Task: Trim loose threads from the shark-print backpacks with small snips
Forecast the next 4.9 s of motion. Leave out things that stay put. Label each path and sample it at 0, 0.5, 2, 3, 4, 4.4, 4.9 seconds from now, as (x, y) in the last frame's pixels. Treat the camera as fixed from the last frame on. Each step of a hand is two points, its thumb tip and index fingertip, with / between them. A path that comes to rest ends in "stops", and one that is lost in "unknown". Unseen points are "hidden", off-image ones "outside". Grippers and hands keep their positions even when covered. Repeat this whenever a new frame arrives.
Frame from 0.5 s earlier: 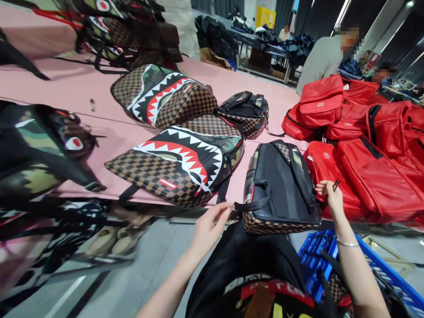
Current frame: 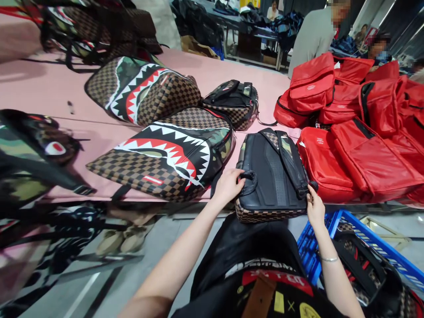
checkered shark-print backpack: (272, 175) (260, 186) (259, 182) stops
small thread snips: (310, 196) (300, 225) (272, 212) (272, 211) (269, 210) (274, 204) (270, 192)
left hand: (244, 179)/(245, 172) (215, 199)/(217, 188) (263, 216)/(257, 195) (265, 217)/(259, 196) (265, 219)/(261, 197) (264, 216)/(259, 195) (258, 209)/(259, 204)
right hand: (309, 195)/(308, 186) (301, 224)/(295, 218) (278, 214)/(273, 206) (278, 213)/(272, 208) (274, 212)/(269, 207) (277, 206)/(273, 202) (262, 194)/(265, 201)

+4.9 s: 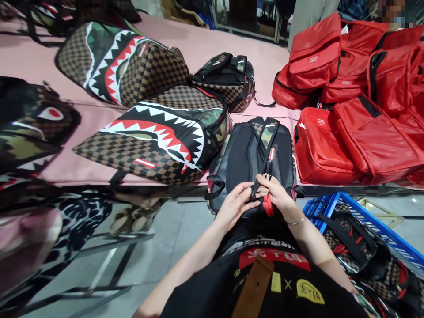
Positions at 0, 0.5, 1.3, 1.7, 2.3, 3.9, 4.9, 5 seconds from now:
small thread snips: (266, 174) (275, 173) (269, 188) (268, 189) (268, 189) (300, 198) (263, 192) (262, 191)
left hand: (253, 191)/(255, 186) (250, 190)/(255, 191) (254, 188)/(260, 186) (254, 189)/(260, 185) (257, 193)/(262, 187) (254, 201)/(252, 179) stops
right hand: (257, 176)/(262, 183) (275, 180)/(275, 174) (275, 193)/(271, 187) (273, 194)/(269, 190) (272, 194)/(266, 191) (298, 204)/(298, 194) (269, 193)/(269, 192) (269, 193)/(268, 192)

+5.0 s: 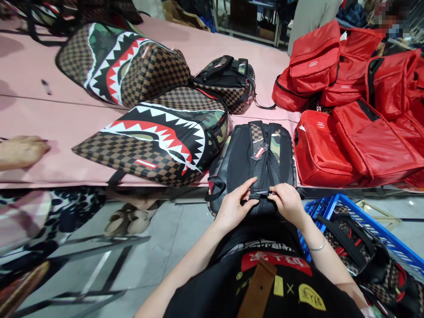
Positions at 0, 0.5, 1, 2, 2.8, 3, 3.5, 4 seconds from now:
small thread snips: (264, 193) (266, 194) (264, 191) (261, 190) (258, 177) (256, 179) (268, 189) (260, 189)
left hand: (255, 201)/(255, 179) (256, 201)/(256, 179) (256, 201)/(256, 179) (258, 201)/(257, 180) (256, 199)/(247, 185) (252, 199)/(250, 190) (245, 192)/(249, 185) (246, 192)/(250, 186)
right hand: (270, 194)/(269, 194) (273, 195)/(272, 194) (271, 194)/(269, 192) (267, 191)/(267, 192) (252, 177)/(261, 181) (249, 178)/(257, 181) (267, 191)/(266, 187) (264, 192)/(262, 190)

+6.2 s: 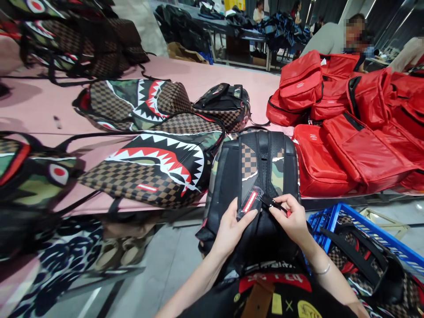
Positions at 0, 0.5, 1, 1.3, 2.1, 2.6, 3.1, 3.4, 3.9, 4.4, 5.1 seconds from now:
checkered shark-print backpack: (252, 196) (252, 197) (251, 198) (251, 199) (248, 199) (247, 200) (244, 201) (243, 204) stops
small thread snips: (272, 203) (270, 203) (272, 204) (270, 202) (262, 186) (256, 194) (255, 193) (269, 176) (263, 194) (257, 194) (259, 187)
left hand: (257, 210)/(252, 198) (257, 213)/(253, 198) (257, 214)/(253, 200) (256, 216)/(252, 201) (255, 219)/(251, 208) (253, 221)/(250, 209) (254, 230)/(248, 209) (255, 232)/(248, 210) (253, 234)/(247, 211) stops
right hand: (271, 210)/(274, 205) (270, 208)/(271, 205) (271, 208)/(272, 205) (268, 207)/(267, 203) (255, 190)/(260, 190) (256, 195)/(254, 194) (254, 200)/(262, 200) (267, 178)/(271, 183) (266, 196)/(271, 193) (258, 197)/(264, 193) (257, 197)/(261, 192)

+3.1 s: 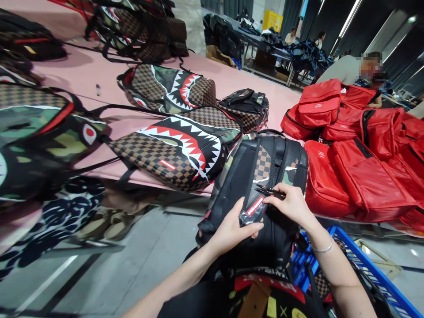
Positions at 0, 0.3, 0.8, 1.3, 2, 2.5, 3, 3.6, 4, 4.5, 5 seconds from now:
small thread snips: (267, 192) (282, 179) (276, 193) (270, 192) (274, 186) (271, 184) (266, 188) (257, 198) (271, 185) (273, 186) (269, 190)
right hand: (266, 198)/(272, 199) (280, 180)/(282, 186) (279, 195)/(282, 194) (272, 194)/(276, 192) (271, 194)/(274, 191) (269, 196)/(273, 190) (264, 199)/(268, 193) (256, 208)/(262, 200) (273, 193)/(272, 181) (277, 192)/(274, 181) (272, 196)/(270, 187)

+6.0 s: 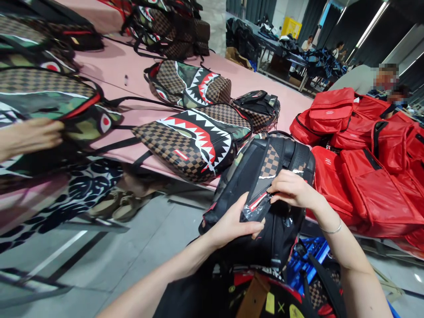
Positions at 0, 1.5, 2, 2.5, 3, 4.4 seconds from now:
checkered shark-print backpack: (260, 199) (263, 199) (262, 199) (261, 198) (258, 193) (260, 190)
small thread snips: (268, 194) (282, 205) (287, 207) (285, 203) (281, 190) (288, 191)
left hand: (265, 225)/(262, 201) (286, 214)/(278, 196) (290, 207)/(283, 194) (288, 200)/(282, 191) (275, 175)/(275, 177) unknown
right hand: (271, 204)/(268, 195) (286, 214)/(286, 205) (289, 214)/(289, 206) (287, 207)/(284, 203) (275, 190)/(276, 190) (285, 193)/(289, 187)

